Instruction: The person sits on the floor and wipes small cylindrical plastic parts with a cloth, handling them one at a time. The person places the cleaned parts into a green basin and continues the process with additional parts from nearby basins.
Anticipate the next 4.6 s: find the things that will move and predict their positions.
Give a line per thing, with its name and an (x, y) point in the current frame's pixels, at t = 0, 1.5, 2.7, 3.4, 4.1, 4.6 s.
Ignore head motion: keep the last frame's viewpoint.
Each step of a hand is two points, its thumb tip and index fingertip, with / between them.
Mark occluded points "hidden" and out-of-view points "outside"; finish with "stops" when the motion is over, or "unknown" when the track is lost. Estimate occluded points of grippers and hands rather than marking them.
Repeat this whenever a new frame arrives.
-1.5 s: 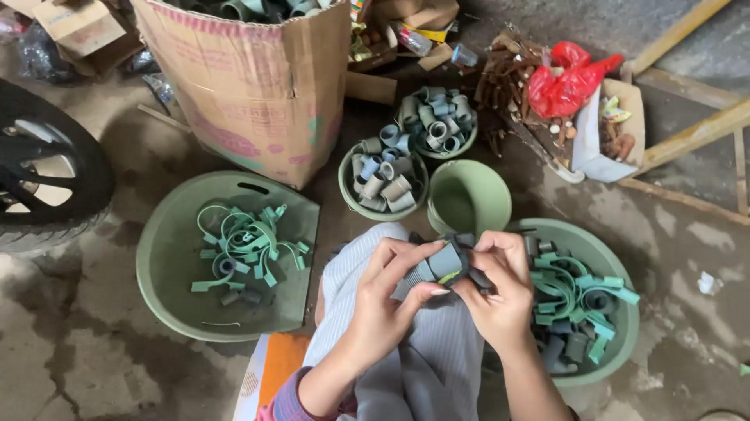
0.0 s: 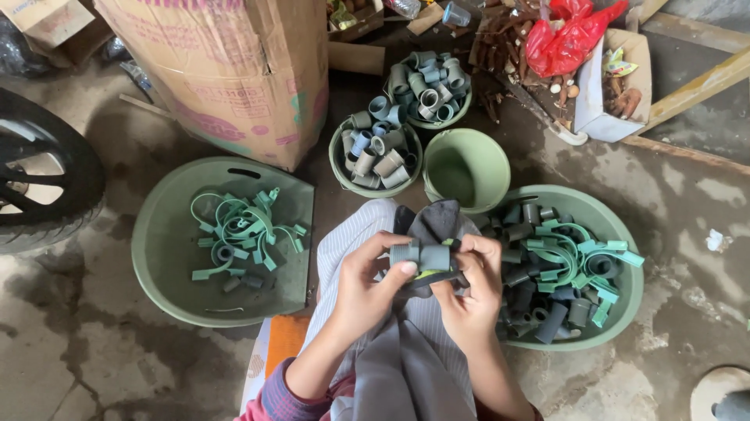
gray threaded pipe fitting: (420, 257) (426, 259) (435, 259) (424, 260) (400, 268) (410, 282)
gray and lime green cloth: (436, 232) (440, 233) (442, 230) (465, 243) (436, 244) (440, 249)
left hand: (413, 261)/(413, 246) (417, 269)/(415, 245) (421, 272)/(423, 244) (398, 249)/(429, 242) (416, 252)/(407, 266) (425, 275)/(418, 276)
right hand: (439, 266)/(446, 264) (435, 270)/(449, 267) (449, 270)/(457, 271) (482, 257)/(480, 242) (445, 272)/(441, 262) (457, 289)/(459, 269)

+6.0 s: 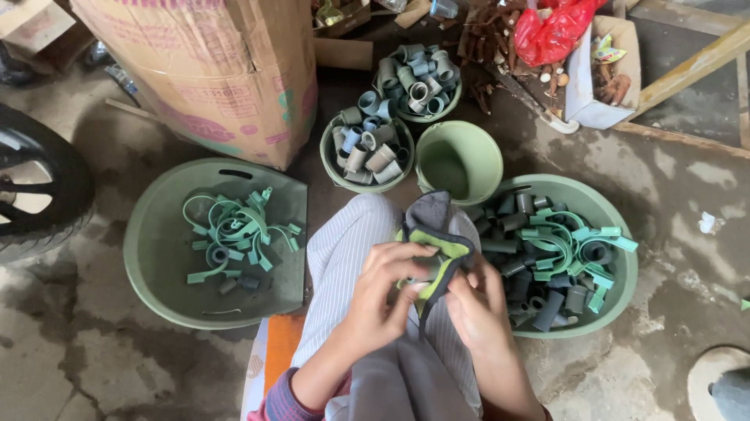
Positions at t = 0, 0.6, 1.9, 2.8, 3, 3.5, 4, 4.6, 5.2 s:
gray threaded pipe fitting: (420, 268) (414, 263) (417, 264) (404, 273) (403, 269) (398, 255) (410, 256) (407, 257) (414, 249)
gray and lime green cloth: (437, 241) (435, 242) (432, 238) (423, 240) (421, 241) (427, 240) (435, 239) (430, 244) (443, 240)
left hand: (418, 281)/(426, 275) (415, 278)/(420, 251) (413, 271)/(411, 238) (385, 250)/(394, 228) (391, 241)/(384, 227) (408, 266)/(387, 229) (412, 270)/(391, 228) (409, 259)/(403, 242) (403, 258)/(400, 230)
right hand: (448, 271)/(447, 254) (444, 265)/(439, 245) (425, 292)/(449, 268) (408, 290)/(409, 255) (409, 282)/(414, 259) (430, 263)/(428, 246) (440, 270)/(444, 243) (428, 273)/(448, 247) (433, 268)/(441, 243)

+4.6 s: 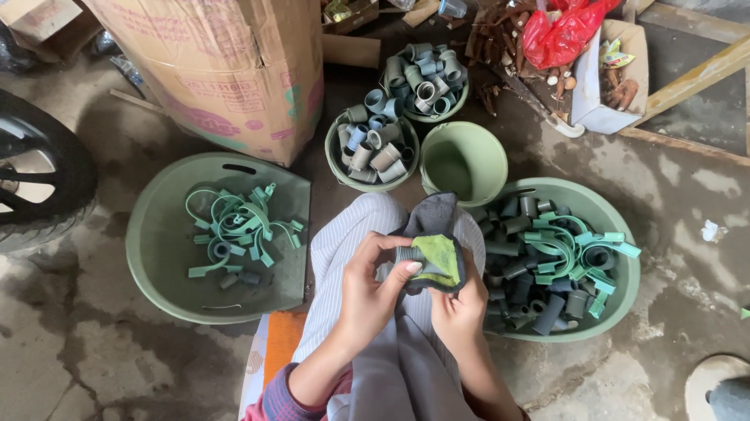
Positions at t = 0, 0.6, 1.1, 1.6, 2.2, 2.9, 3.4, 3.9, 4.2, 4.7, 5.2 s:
gray threaded pipe fitting: (414, 258) (421, 251) (416, 262) (379, 238) (418, 270) (393, 223) (333, 132) hidden hidden hidden hidden
gray and lime green cloth: (436, 246) (450, 242) (442, 248) (455, 264) (444, 250) (430, 245) (408, 158) (388, 167) (389, 158) (296, 194) (259, 260)
blue plastic pipe fitting: (219, 250) (219, 250) (219, 250) (219, 250) (219, 250) (219, 250) (219, 250) (219, 250) (219, 250) (219, 250) (248, 242)
left hand: (416, 261)/(410, 244) (410, 260)/(407, 232) (416, 267)/(407, 227) (371, 243)/(359, 208) (429, 284)/(420, 256) (391, 232)/(380, 219) (332, 139)/(321, 140) (346, 148)/(338, 144) (336, 160)/(324, 157) (242, 260)/(240, 261) (231, 263)/(218, 248)
right hand: (434, 275)/(454, 250) (439, 270)/(447, 245) (433, 278)/(434, 248) (435, 269)/(431, 267) (459, 272)/(455, 267) (451, 233)/(446, 231) (412, 155)/(412, 152) (420, 166)/(419, 167) (369, 163)/(370, 166) (246, 213)/(256, 217) (228, 247)/(251, 249)

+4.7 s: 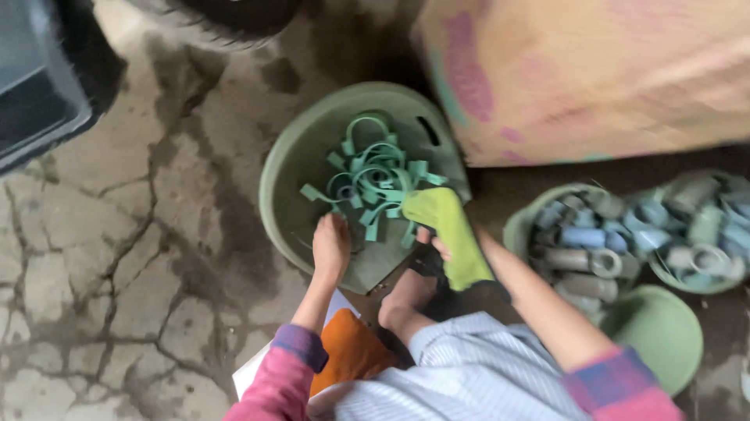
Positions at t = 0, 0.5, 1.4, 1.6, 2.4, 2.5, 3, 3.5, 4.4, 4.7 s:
gray and lime green cloth: (452, 237) (354, 232) outside outside outside outside outside outside outside outside
blue plastic pipe fitting: (345, 193) (385, 251) outside outside outside outside outside outside outside outside
left hand: (342, 226)/(340, 223) (331, 218)/(332, 194) outside outside outside outside outside outside outside outside
right hand: (393, 211)/(394, 212) (341, 199)/(354, 209) outside outside outside outside outside outside outside outside

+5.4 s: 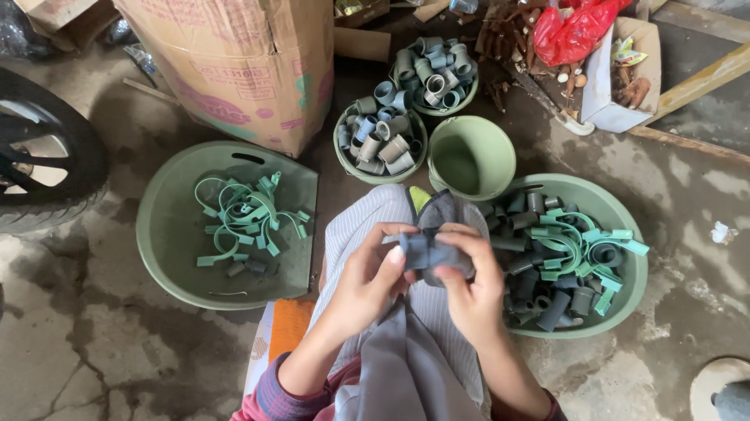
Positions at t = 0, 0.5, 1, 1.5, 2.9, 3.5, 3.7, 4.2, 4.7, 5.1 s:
left hand: (400, 252)/(416, 233) (424, 280)/(437, 258) (426, 275)/(422, 232) (431, 263)/(421, 228) (403, 249)/(406, 220) (405, 261)/(407, 229) (406, 249)/(406, 264) (422, 277)/(414, 237) (430, 278)/(426, 245) (397, 253)/(411, 250)
right hand: (439, 265)/(441, 236) (458, 242)/(446, 239) (438, 254)/(443, 233) (445, 264)/(459, 229) (451, 273)/(447, 250) (443, 272)/(447, 264) (433, 284)/(442, 258) (440, 272)/(453, 260) (452, 273)/(459, 261) (433, 277)/(448, 260)

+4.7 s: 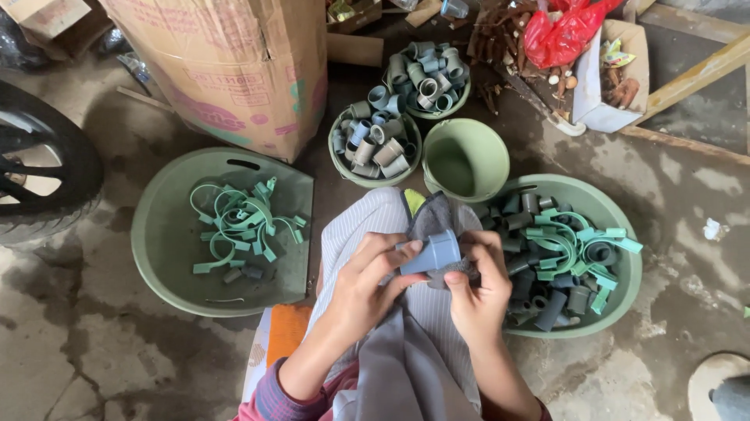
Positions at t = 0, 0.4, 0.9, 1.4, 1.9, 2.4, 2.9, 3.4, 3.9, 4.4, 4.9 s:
blue plastic pipe fitting: (429, 254) (415, 254) (426, 260) (416, 260) (410, 263) (426, 259) (434, 257) (405, 260) (405, 240) (402, 263) (407, 259)
left hand: (426, 278)/(422, 245) (392, 254)/(407, 252) (420, 281)/(427, 263) (412, 274)/(406, 249) (401, 258)/(407, 255) (426, 295)/(407, 232) (420, 297)/(440, 284) (382, 237)/(397, 233) (404, 248)/(387, 213) (367, 241)/(398, 248) (372, 246)/(397, 250)
right hand: (447, 273)/(454, 261) (429, 278)/(443, 261) (454, 258)/(453, 274) (433, 276)/(441, 267) (420, 293)/(437, 271) (451, 269)/(448, 260) (461, 249)/(447, 265) (421, 275)/(418, 282) (418, 273)/(434, 266) (402, 283)/(418, 263) (403, 278)/(423, 272)

